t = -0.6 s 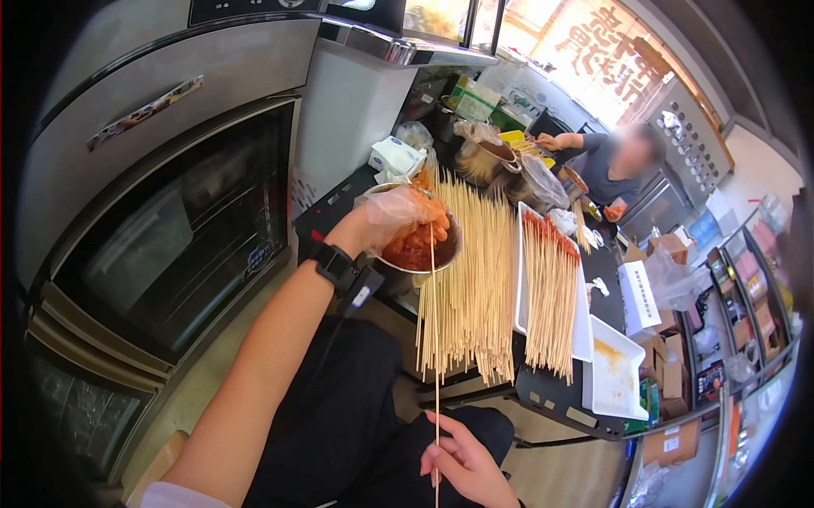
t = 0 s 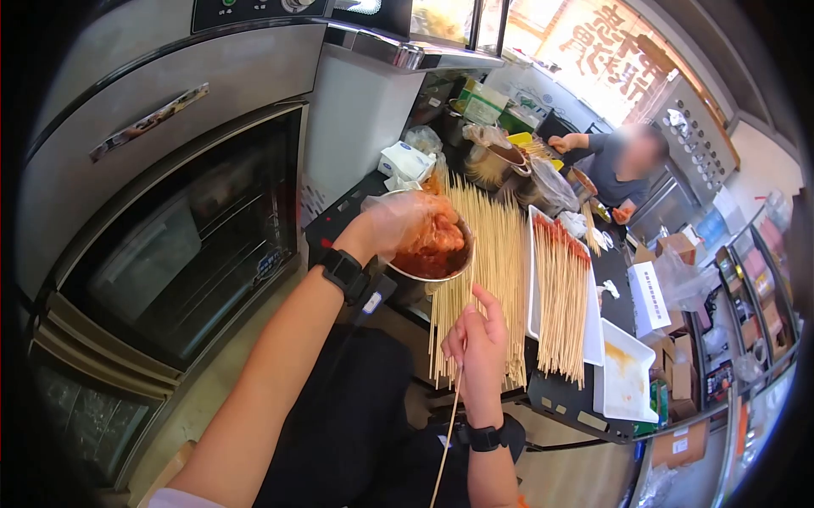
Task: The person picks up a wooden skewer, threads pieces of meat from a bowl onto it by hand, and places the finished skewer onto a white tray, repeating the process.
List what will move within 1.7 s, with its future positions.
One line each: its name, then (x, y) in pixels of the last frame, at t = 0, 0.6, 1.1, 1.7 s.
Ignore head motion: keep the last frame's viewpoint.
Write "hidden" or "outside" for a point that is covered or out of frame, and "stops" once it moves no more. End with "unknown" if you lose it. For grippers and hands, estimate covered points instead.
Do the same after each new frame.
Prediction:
piece of marinated red meat: (438, 216) (447, 222) (452, 223) (451, 228)

